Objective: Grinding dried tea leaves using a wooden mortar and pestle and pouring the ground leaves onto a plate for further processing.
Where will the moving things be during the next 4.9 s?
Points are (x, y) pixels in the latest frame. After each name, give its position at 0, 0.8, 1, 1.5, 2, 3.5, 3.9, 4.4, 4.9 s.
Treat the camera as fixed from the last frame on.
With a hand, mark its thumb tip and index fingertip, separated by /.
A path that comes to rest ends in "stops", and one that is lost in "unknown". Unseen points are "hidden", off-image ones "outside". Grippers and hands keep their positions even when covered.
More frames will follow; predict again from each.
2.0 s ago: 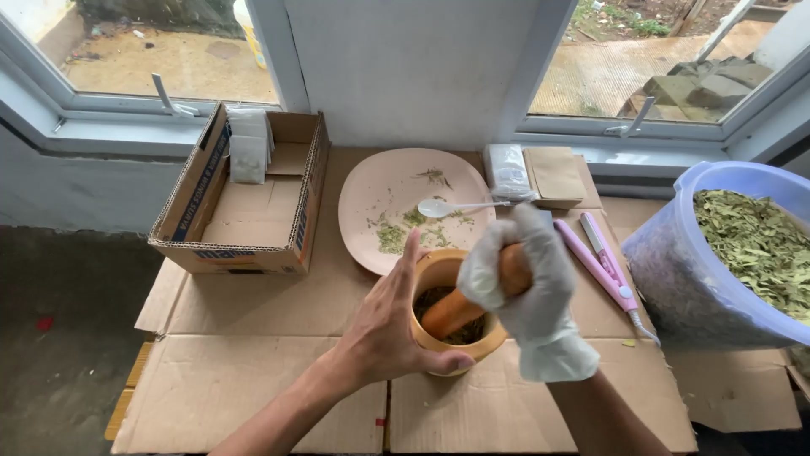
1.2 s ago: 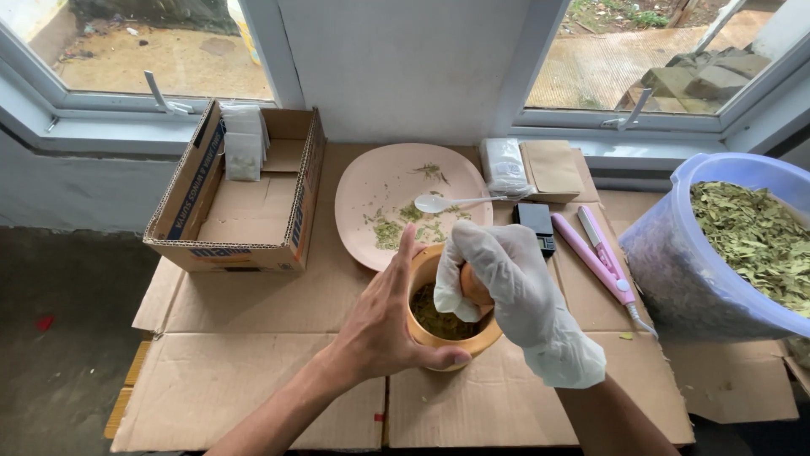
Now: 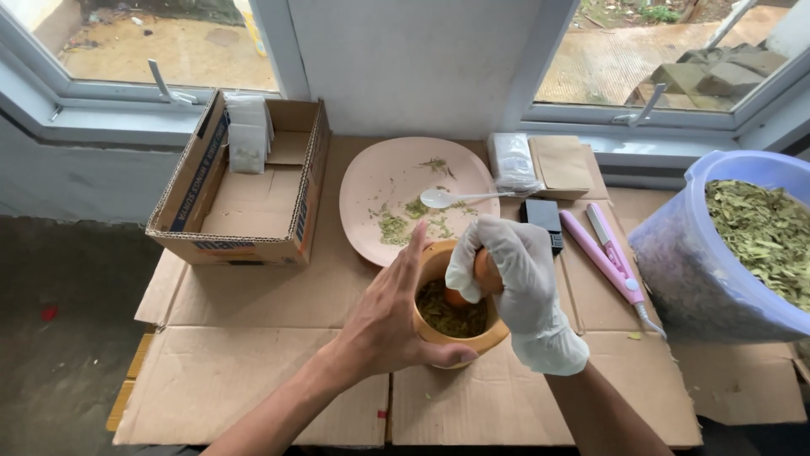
wooden pestle: (476, 279) (480, 276) (464, 277) (438, 279) (460, 290) (487, 288) (467, 286) (460, 268) (480, 268)
left hand: (473, 358)/(419, 225) (472, 361)/(415, 224) (474, 359)/(420, 225) (476, 358)/(425, 227) (473, 360)/(418, 229) (464, 351)/(419, 250) (466, 355)/(417, 255) (466, 356)/(427, 258) (466, 351)/(427, 257)
right hand: (482, 219)/(458, 280) (536, 208)/(500, 268) (492, 211)/(470, 256) (429, 248)/(422, 288) (451, 229)/(433, 285) (511, 266)/(489, 288) (469, 211)/(464, 271) (438, 181)/(455, 242) (474, 225)/(461, 268)

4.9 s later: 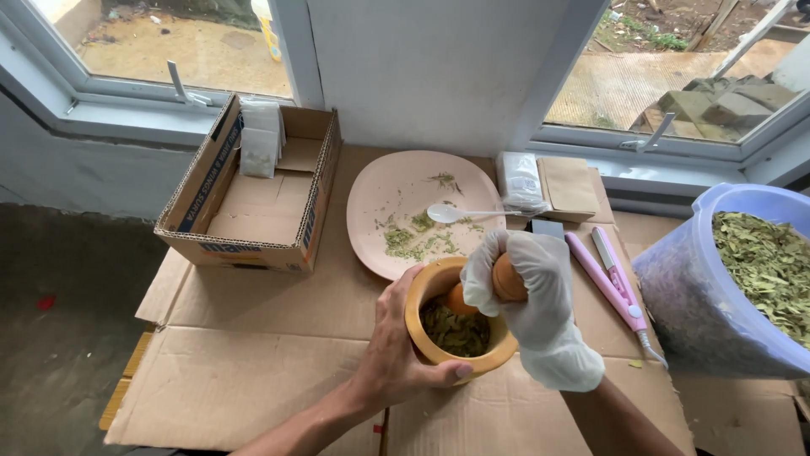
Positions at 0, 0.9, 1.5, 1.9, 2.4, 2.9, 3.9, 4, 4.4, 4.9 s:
wooden pestle: (489, 288) (480, 306) (480, 313) (474, 270) (483, 293) (450, 285) (474, 296) (470, 301) (481, 294) (473, 291)
right hand: (485, 244)/(469, 286) (480, 253)/(474, 296) (485, 280)/(478, 314) (484, 237)/(460, 271) (472, 254)/(489, 305) (449, 269)/(432, 282) (468, 233)/(454, 273) (468, 237)/(451, 296) (499, 263)/(472, 295) (481, 244)/(455, 287)

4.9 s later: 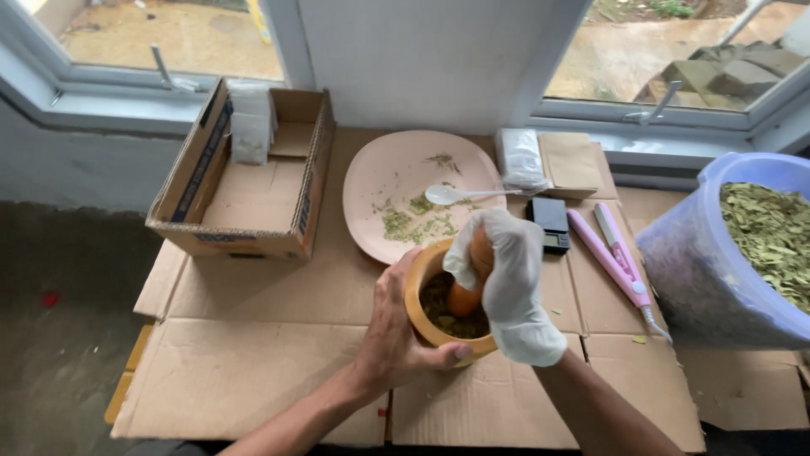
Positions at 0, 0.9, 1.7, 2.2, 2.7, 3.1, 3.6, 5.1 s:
wooden pestle: (473, 272) (498, 285) (502, 274) (484, 286) (449, 272) (458, 267) (468, 280) (494, 306)
right hand: (481, 224)/(455, 269) (511, 232)/(504, 281) (520, 244)/(524, 279) (494, 234)/(513, 275) (449, 227)/(438, 273) (451, 230)/(439, 264) (462, 209)/(499, 245) (531, 258)/(493, 305)

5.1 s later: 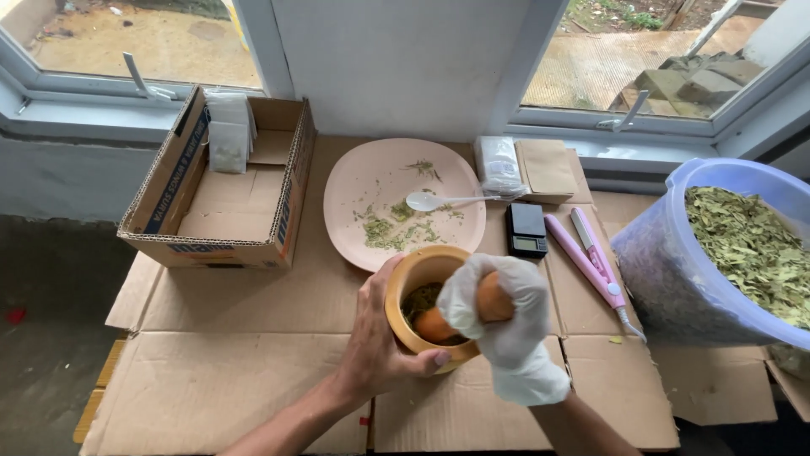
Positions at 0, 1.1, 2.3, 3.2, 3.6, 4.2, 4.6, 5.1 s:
wooden pestle: (466, 312) (458, 333) (482, 285) (488, 277) (450, 287) (476, 285) (480, 304) (491, 283)
right hand: (500, 264)/(466, 311) (440, 329)/(441, 359) (488, 243)/(473, 281) (566, 236)/(523, 283) (489, 261)/(479, 295) (480, 240)/(465, 283) (517, 257)/(489, 308) (516, 260)/(495, 289)

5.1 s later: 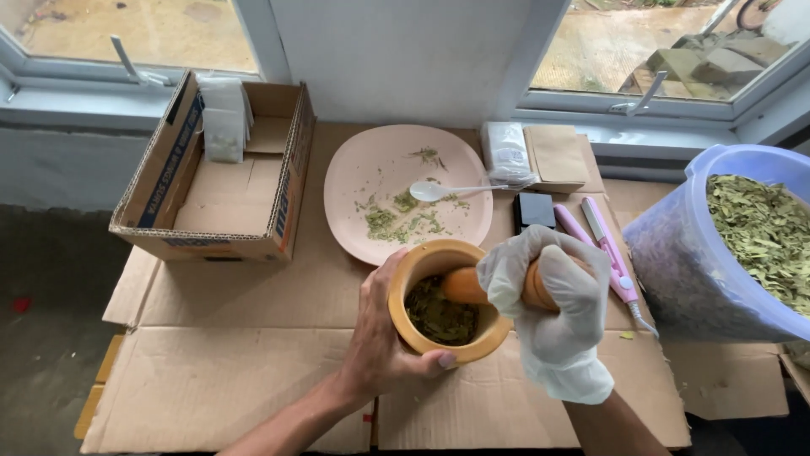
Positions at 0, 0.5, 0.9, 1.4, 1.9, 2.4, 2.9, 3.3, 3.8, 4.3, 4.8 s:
wooden pestle: (504, 285) (470, 298) (477, 297) (438, 298) (473, 279) (472, 300) (468, 284) (443, 281) (443, 280) (502, 267) (477, 289)
right hand: (532, 260)/(507, 291) (485, 276)/(478, 304) (497, 273)/(480, 299) (408, 256)/(429, 298) (467, 265)/(467, 305) (480, 287)/(477, 314) (463, 254)/(472, 297) (426, 230)/(422, 273) (401, 226)/(419, 279) (541, 223)/(516, 264) (469, 264)/(463, 308)

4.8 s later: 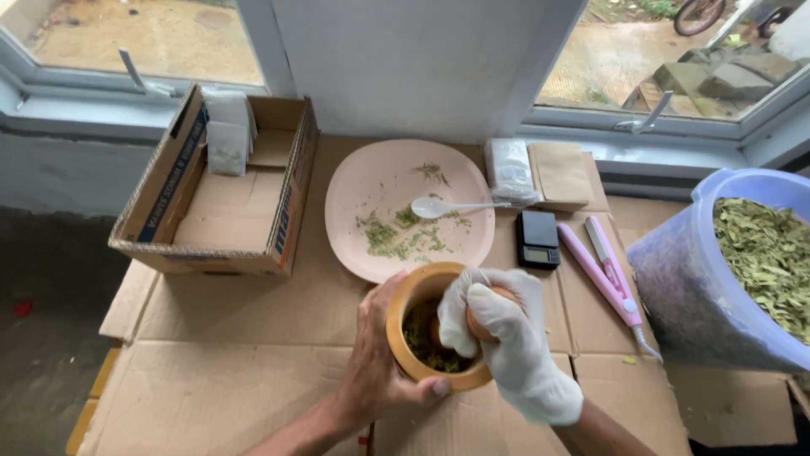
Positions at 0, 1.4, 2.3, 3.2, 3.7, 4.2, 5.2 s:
wooden pestle: (472, 320) (466, 332) (437, 296) (442, 303) (488, 310) (473, 299) (493, 312)
right hand: (463, 296)/(458, 339) (448, 340)/(447, 356) (399, 249)/(409, 294) (406, 285)/(431, 319) (527, 272)/(504, 302) (530, 237)/(502, 276) (505, 325)/(525, 301)

